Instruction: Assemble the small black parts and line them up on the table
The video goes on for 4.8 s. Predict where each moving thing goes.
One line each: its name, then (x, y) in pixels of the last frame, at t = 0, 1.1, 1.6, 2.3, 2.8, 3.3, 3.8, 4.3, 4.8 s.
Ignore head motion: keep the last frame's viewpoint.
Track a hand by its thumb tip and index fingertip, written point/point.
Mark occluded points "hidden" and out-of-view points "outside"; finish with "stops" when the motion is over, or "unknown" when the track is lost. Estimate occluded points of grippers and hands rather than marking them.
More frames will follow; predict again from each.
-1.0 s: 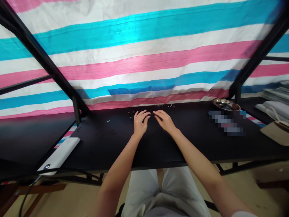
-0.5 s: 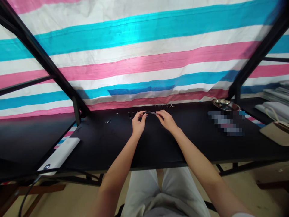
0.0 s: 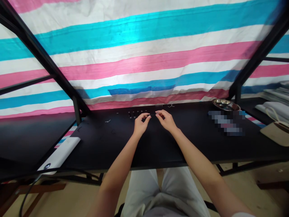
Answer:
small black cylindrical part with metal ends: (153, 114) (168, 109) stops
small black cylindrical part with metal ends: hidden (146, 113) (146, 113) (146, 113) (147, 114) (155, 117) stops
left hand: (150, 117)/(150, 115) (152, 123)/(154, 118) (153, 124)/(155, 120) (153, 124)/(155, 120) (149, 117)/(145, 106) (151, 116)/(152, 115) stops
right hand: (157, 116)/(155, 114) (167, 109)/(168, 110) (168, 110)/(168, 110) (169, 113)/(171, 112) (162, 118)/(161, 119) (159, 117)/(158, 115) (158, 116)/(157, 115) stops

